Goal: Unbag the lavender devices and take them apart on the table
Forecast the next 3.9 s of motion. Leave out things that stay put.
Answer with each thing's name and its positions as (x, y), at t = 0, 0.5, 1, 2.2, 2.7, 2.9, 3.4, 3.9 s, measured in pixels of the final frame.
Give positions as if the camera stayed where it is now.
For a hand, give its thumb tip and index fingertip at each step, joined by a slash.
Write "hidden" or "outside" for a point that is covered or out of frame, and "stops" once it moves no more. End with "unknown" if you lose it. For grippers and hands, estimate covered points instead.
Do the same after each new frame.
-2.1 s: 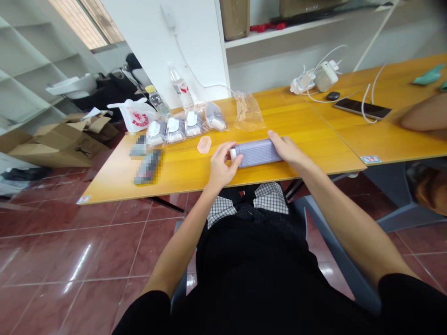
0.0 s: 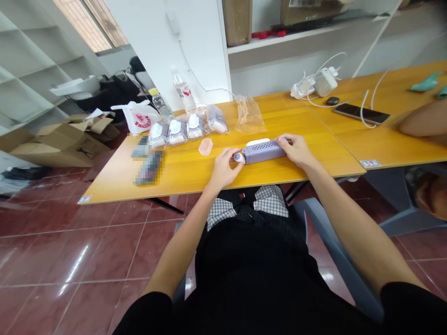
small white and lavender cylinder: (238, 157) (226, 154) (218, 141) (213, 144) stops
lavender end cap: (281, 147) (283, 148) (280, 148) (272, 151) stops
left hand: (242, 162)/(242, 152) (225, 159)/(226, 155) (219, 146)/(218, 143) (228, 166)/(227, 156) stops
right hand: (275, 138)/(276, 145) (275, 156)/(278, 145) (269, 161)/(273, 144) (280, 150)/(278, 140) stops

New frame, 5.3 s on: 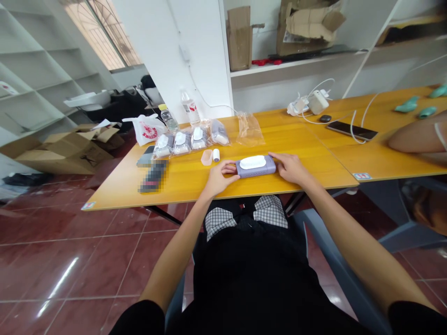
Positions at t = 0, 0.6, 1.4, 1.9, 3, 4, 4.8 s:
lavender device body with white oval top: (253, 167) (253, 166) (252, 168) (254, 172) (253, 176) stops
lavender end cap: (270, 164) (271, 164) (271, 165) (273, 169) (270, 173) (273, 173) (274, 174)
left hand: (239, 178)/(235, 164) (240, 177)/(236, 164) (243, 183)/(238, 160) (245, 187)/(242, 163) (248, 191)/(246, 168) stops
right hand: (278, 165)/(267, 155) (279, 165)/(267, 155) (269, 178)/(264, 155) (259, 174)/(255, 163) (253, 179)/(250, 172) (260, 177)/(254, 166) (259, 179)/(253, 169)

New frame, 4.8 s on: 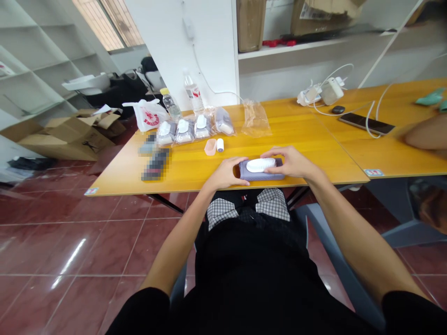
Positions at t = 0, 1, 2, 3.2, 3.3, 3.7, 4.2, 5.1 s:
lavender device body with white oval top: (258, 168) (254, 161) (251, 161) (253, 158) (253, 158) stops
lavender end cap: (279, 167) (272, 159) (271, 163) (271, 156) stops
left hand: (250, 186)/(249, 159) (248, 172)/(242, 156) (247, 176)/(239, 148) (243, 168)/(232, 155) (243, 167)/(232, 156) (244, 170)/(236, 159) (235, 171)/(233, 162) (236, 170)/(238, 162)
right hand: (263, 171)/(258, 161) (257, 163)/(256, 153) (261, 162)/(258, 153) (263, 168)/(264, 150) stops

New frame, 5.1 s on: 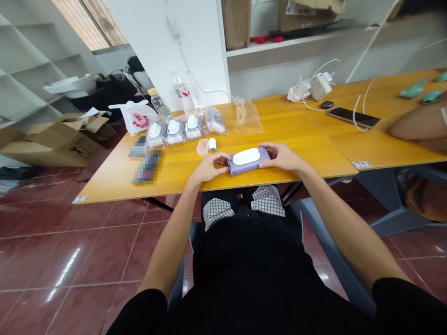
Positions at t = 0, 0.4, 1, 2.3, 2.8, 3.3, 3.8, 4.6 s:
right hand: (258, 167)/(256, 148) (258, 166)/(256, 147) (259, 164)/(258, 145) (260, 165)/(258, 145) (259, 167)/(256, 146) (261, 169)/(255, 148) (260, 169)/(254, 148) (261, 159)/(254, 146)

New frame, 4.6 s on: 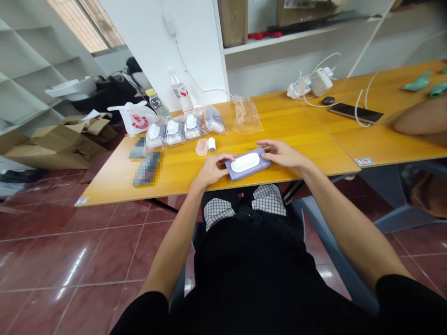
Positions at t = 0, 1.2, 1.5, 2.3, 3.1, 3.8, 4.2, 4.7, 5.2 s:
lavender device body with white oval top: (245, 165) (242, 162) (241, 162) (241, 164) (240, 167) (238, 162) (238, 162) (237, 164) (232, 163)
left hand: (235, 170)/(235, 162) (234, 165)/(226, 160) (232, 165)/(225, 160) (231, 165)/(225, 163) (224, 166)/(225, 166) (224, 162)/(223, 161) (225, 161)/(224, 161) (225, 162)/(223, 162) (222, 161)/(218, 160)
right hand: (260, 158)/(254, 145) (259, 160)/(255, 148) (256, 160)/(254, 150) (259, 162)/(257, 152) (259, 165)/(254, 154) (255, 157)/(253, 150) (256, 160)/(257, 153) (255, 162)/(251, 151) (263, 153)/(260, 146)

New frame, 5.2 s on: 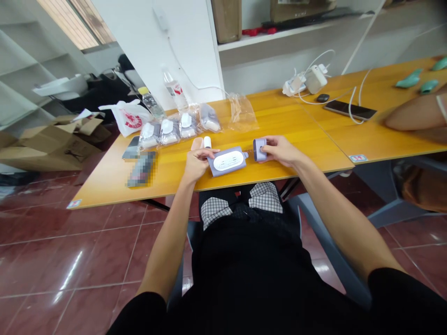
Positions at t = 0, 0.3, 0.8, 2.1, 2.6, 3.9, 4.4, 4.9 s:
lavender end cap: (261, 150) (262, 148) (284, 139) (275, 140) stops
small flat lavender insert: (246, 155) (246, 153) (244, 150) (246, 152) (251, 156) (243, 158) (247, 151) (240, 147)
left hand: (218, 159)/(214, 159) (219, 160)/(215, 157) (216, 161)/(215, 156) (224, 161)/(219, 155) (216, 155)/(219, 154) (208, 158)/(209, 152) (220, 164)/(220, 151) (220, 178)/(223, 158)
right hand: (259, 151)/(256, 144) (260, 148)/(260, 139) (281, 138)/(282, 130) (252, 153)/(244, 148) (247, 166)/(240, 156) (246, 162)/(241, 160) (252, 153)/(250, 151) (251, 156)/(240, 154)

